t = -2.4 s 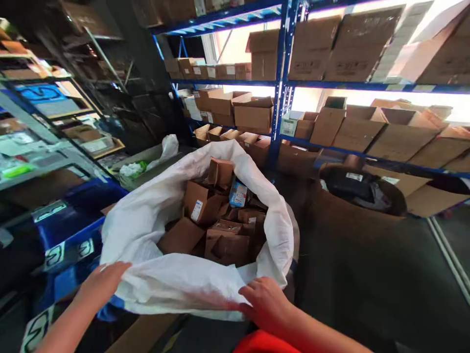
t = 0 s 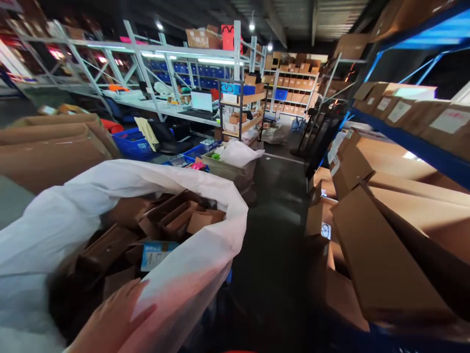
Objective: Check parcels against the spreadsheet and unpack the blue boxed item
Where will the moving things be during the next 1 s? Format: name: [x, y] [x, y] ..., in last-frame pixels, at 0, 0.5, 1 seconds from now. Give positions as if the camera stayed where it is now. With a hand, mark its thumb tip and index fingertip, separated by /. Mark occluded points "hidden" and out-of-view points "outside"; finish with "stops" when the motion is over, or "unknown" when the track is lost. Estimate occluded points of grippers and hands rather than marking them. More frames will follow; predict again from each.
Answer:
large white sack of cardboard boxes: [125, 257] [157, 222] [157, 222]
left hand: [153, 304]/[154, 288] [256, 205]/[259, 199] [259, 172]/[259, 172]

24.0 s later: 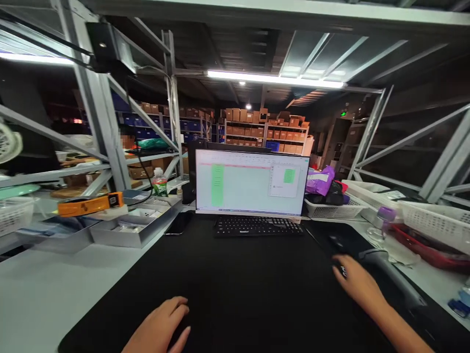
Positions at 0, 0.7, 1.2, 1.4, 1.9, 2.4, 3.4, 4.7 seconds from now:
black computer mouse: [340, 267] [334, 240] stops
left hand: [185, 324]/[190, 313] [237, 245]/[237, 249] stops
right hand: [337, 268]/[333, 261] [332, 242]/[332, 232] stops

